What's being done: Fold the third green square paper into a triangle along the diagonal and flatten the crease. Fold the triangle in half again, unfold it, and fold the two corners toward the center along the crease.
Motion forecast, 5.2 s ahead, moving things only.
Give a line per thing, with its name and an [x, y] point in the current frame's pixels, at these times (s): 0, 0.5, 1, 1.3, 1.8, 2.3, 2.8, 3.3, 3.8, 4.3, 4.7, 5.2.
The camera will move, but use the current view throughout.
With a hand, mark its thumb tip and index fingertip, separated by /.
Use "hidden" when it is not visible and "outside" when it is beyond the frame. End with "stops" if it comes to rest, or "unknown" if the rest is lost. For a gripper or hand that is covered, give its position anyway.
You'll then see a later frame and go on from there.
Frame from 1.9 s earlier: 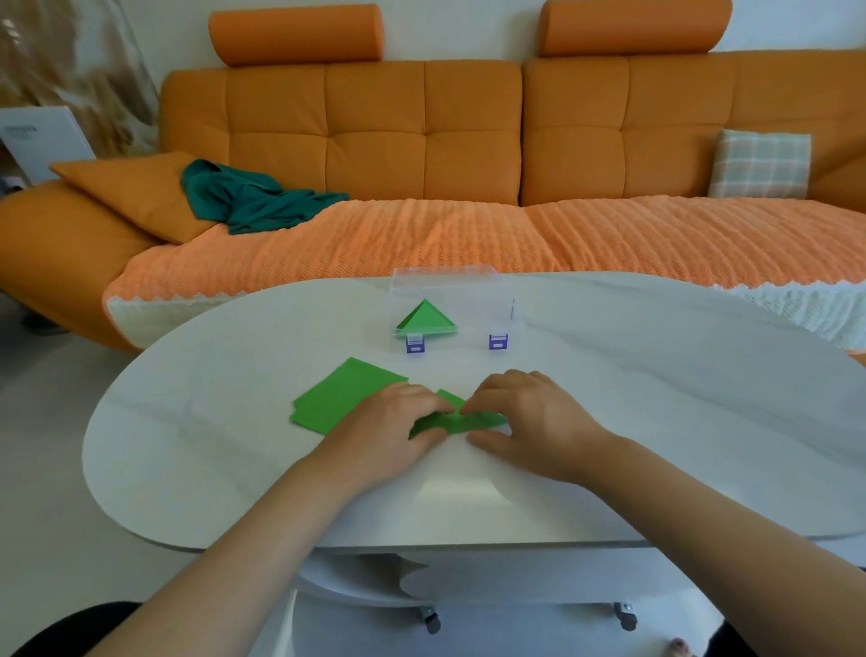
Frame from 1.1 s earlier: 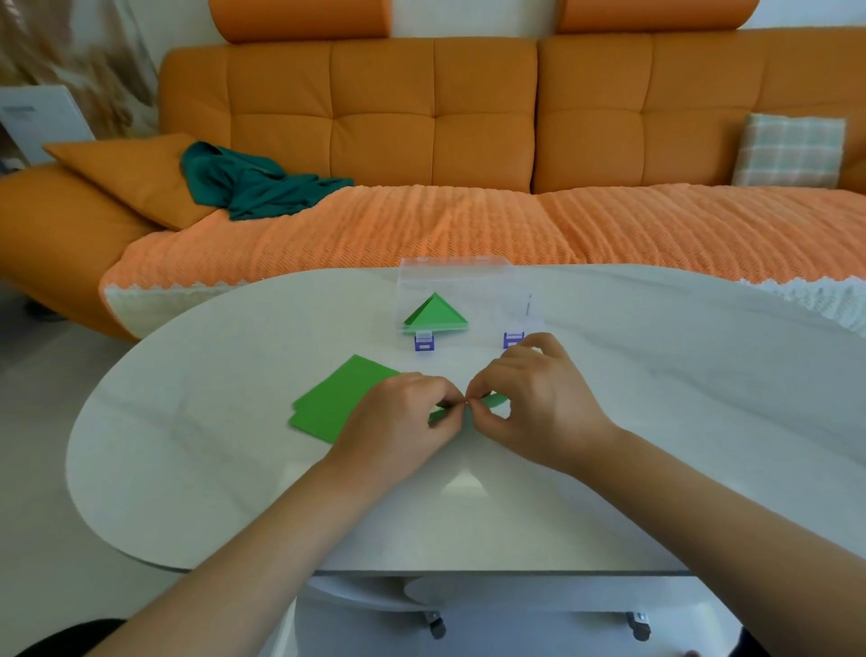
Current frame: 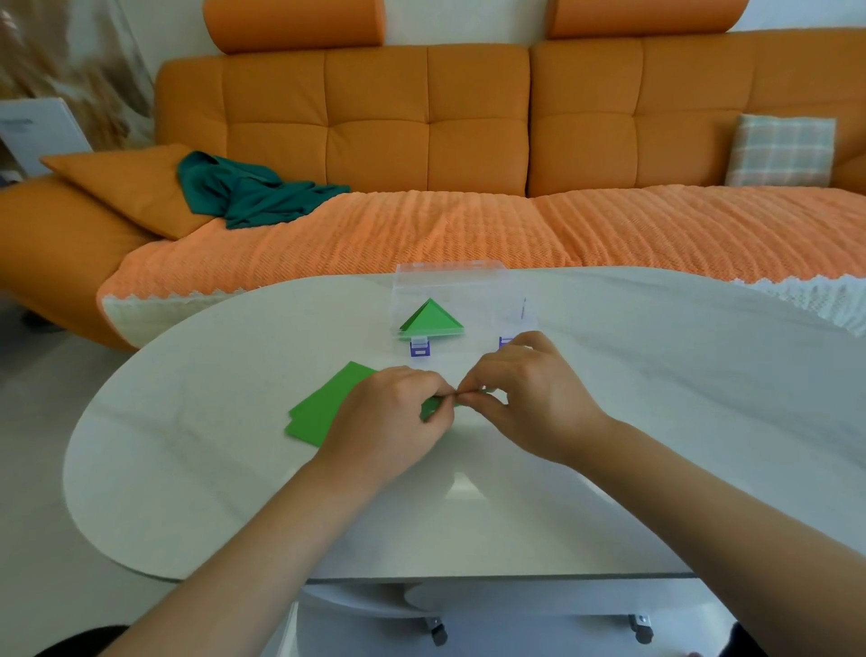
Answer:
green origami paper: [433, 404] [448, 386] [452, 406] [449, 428] [434, 385] [448, 393] [461, 401] [478, 420] [471, 440] [474, 447] [476, 432] [475, 435]
left hand: [447, 399]/[450, 401] [355, 390]/[360, 394] [347, 387]/[402, 364] [442, 403]/[450, 399] [425, 388]/[427, 396] [439, 395]/[457, 391] [450, 396]/[445, 403] [444, 406]/[448, 397] [441, 421]/[451, 425] [442, 440]/[468, 445] [460, 474]/[487, 442] [465, 485]/[490, 446]
right hand: [459, 392]/[462, 397] [488, 369]/[484, 373] [475, 372]/[452, 327] [464, 382]/[460, 299] [447, 416]/[444, 401] [457, 391]/[464, 391] [466, 384]/[466, 391] [474, 398]/[474, 403] [461, 418]/[471, 421] [466, 424]/[465, 424] [475, 438]/[471, 413] [493, 430]/[482, 412]

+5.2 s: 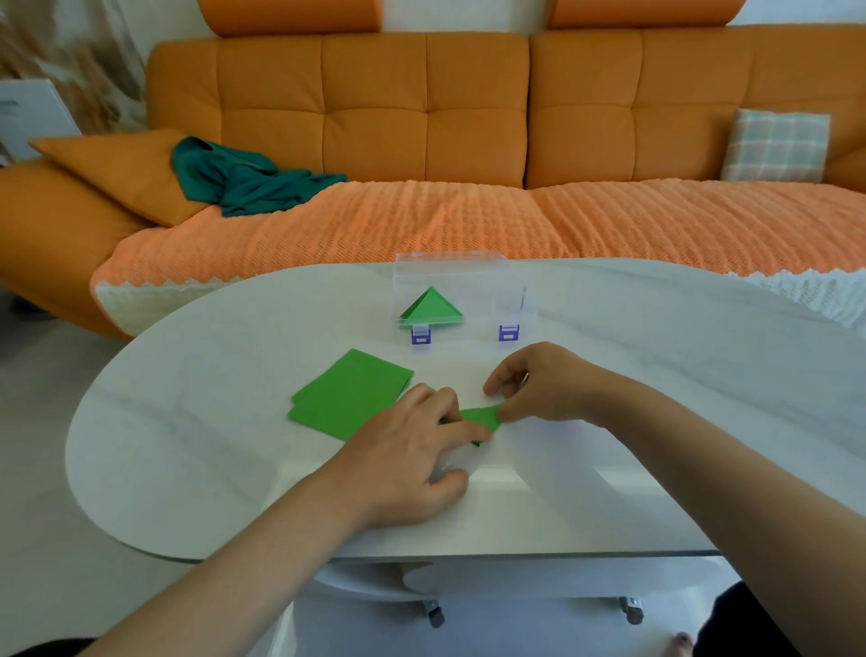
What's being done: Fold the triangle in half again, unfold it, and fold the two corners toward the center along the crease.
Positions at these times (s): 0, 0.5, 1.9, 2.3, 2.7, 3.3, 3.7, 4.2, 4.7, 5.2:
green origami paper: [476, 420] [480, 418] [480, 416] [474, 418] [478, 399] [469, 419] [440, 391] [447, 412] [469, 367] [470, 401]
left hand: [467, 467]/[492, 430] [488, 470]/[497, 427] [501, 467]/[504, 428] [487, 437]/[484, 401] [466, 392]/[473, 401] [467, 388]/[470, 400] [427, 371]/[429, 386] [451, 386]/[461, 396] [424, 352]/[437, 356] [467, 373]/[464, 389]
right hand: [494, 415]/[484, 398] [506, 398]/[492, 390] [517, 389]/[498, 390] [511, 394]/[491, 388] [490, 394]/[491, 396] [478, 385]/[481, 393] [507, 373]/[511, 381] [461, 383]/[464, 391] [493, 350]/[495, 360] [467, 368]/[465, 376]

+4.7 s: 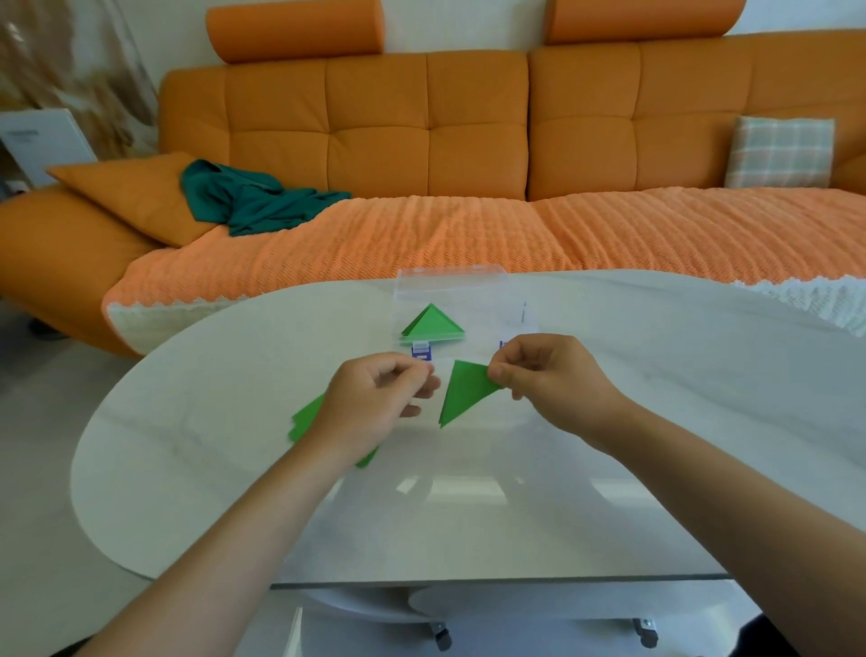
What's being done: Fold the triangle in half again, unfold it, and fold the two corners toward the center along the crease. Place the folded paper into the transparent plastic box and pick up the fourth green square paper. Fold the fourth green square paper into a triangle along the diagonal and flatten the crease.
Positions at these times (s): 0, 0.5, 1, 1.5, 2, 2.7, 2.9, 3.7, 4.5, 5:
green origami paper: [467, 386] [468, 421] [491, 381] [456, 374] [452, 315] [428, 324] [426, 324] [433, 327] stops
green origami paper: [310, 416] [310, 416] [310, 416] [310, 416] [310, 416] [310, 416] [310, 416] [265, 421] [309, 407] [478, 406]
left hand: [422, 372]/[435, 375] [465, 392]/[463, 408] [427, 409]/[435, 419] [437, 360]/[439, 374] [382, 336]/[382, 330] [395, 343]/[387, 320] [396, 344]/[387, 319] [364, 449]/[353, 382] [393, 415]/[399, 390] [473, 446]/[477, 435]
right hand: [491, 368]/[493, 378] [464, 387]/[463, 395] [497, 345]/[492, 360] [460, 368]/[463, 371] [460, 308]/[464, 312] [433, 324]/[446, 324] [429, 321]/[447, 322] [362, 452]/[359, 395] [434, 395]/[424, 393] [486, 389]/[473, 376]

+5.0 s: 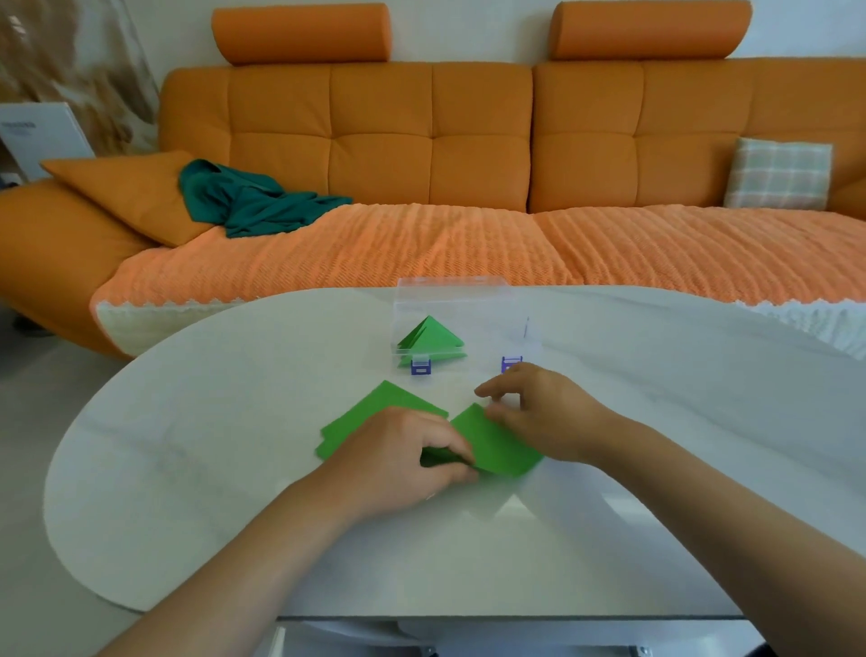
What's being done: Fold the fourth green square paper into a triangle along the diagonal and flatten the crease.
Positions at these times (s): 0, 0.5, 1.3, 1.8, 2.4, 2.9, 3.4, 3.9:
green origami paper: [492, 440] [496, 432] [473, 417] [462, 407] [466, 406] [469, 400] [485, 416] [487, 441]
left hand: [475, 469]/[478, 457] [480, 448]/[477, 450] [412, 394]/[413, 390] [448, 391]/[453, 367] [450, 390]/[451, 365] [452, 385]/[461, 361] [464, 396]/[474, 374] [467, 428]/[479, 425]
right hand: [488, 407]/[475, 393] [482, 411]/[479, 403] [481, 408]/[476, 381] [472, 395]/[468, 397] [475, 389]/[468, 389] [482, 378]/[456, 372] [478, 391]/[477, 402] [481, 414]/[481, 426]

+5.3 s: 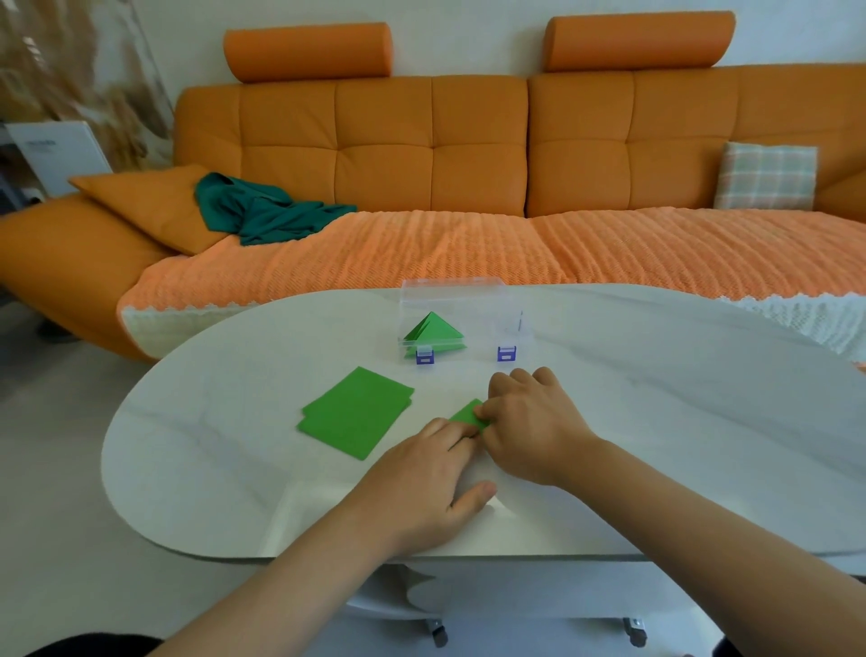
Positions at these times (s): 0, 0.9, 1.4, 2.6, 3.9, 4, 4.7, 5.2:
green origami paper: [471, 416] [476, 426] [492, 427] [483, 426] [474, 407] [471, 403] [462, 391] [468, 399]
left hand: [493, 480]/[490, 437] [485, 482]/[460, 445] [450, 461]/[426, 452] [480, 449]/[489, 437] [466, 391]/[467, 399] [459, 384]/[458, 394] [448, 372]/[450, 379] [449, 384]/[448, 395]
right hand: [490, 414]/[487, 427] [512, 460]/[494, 453] [528, 455]/[526, 471] [552, 444]/[551, 461] [483, 395]/[486, 402] [492, 391]/[493, 398] [481, 376]/[479, 377] [479, 379]/[476, 385]

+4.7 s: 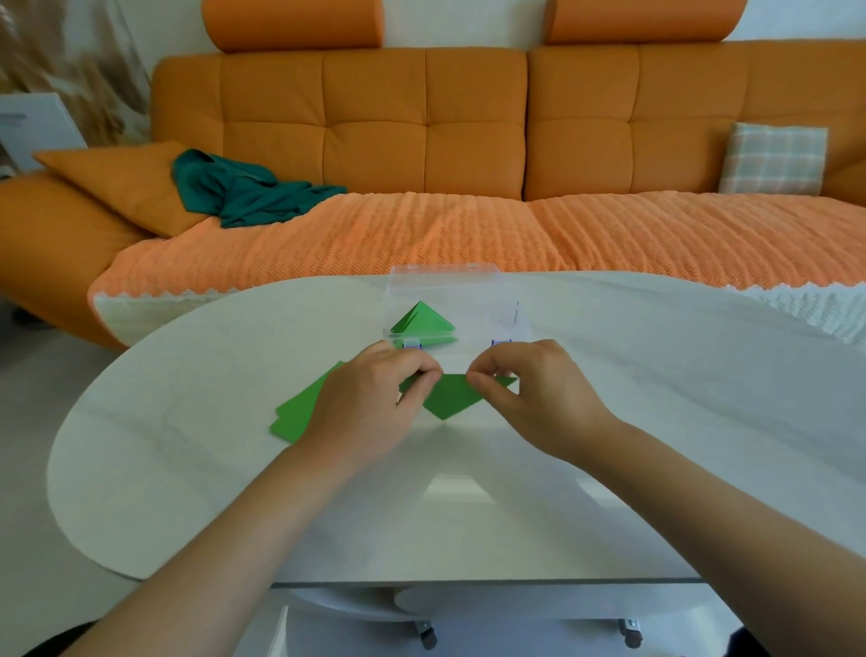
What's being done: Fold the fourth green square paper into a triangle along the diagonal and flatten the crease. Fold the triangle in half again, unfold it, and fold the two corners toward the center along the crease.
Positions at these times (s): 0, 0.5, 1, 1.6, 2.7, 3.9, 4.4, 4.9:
green origami paper: [449, 393] [456, 402] [460, 397] [441, 395] [443, 369] [471, 407] [469, 437] [466, 440]
left hand: [433, 372]/[437, 379] [435, 384]/[434, 396] [376, 357]/[391, 359] [434, 377]/[433, 383] [444, 381]/[450, 367] [437, 391]/[444, 376] [442, 419]/[449, 423] [435, 426]/[456, 427]
right hand: [471, 376]/[469, 377] [469, 379]/[466, 386] [487, 368]/[481, 376] [468, 365]/[475, 374] [456, 375]/[463, 382] [469, 391]/[473, 397] [462, 413]/[474, 418] [460, 420]/[467, 419]

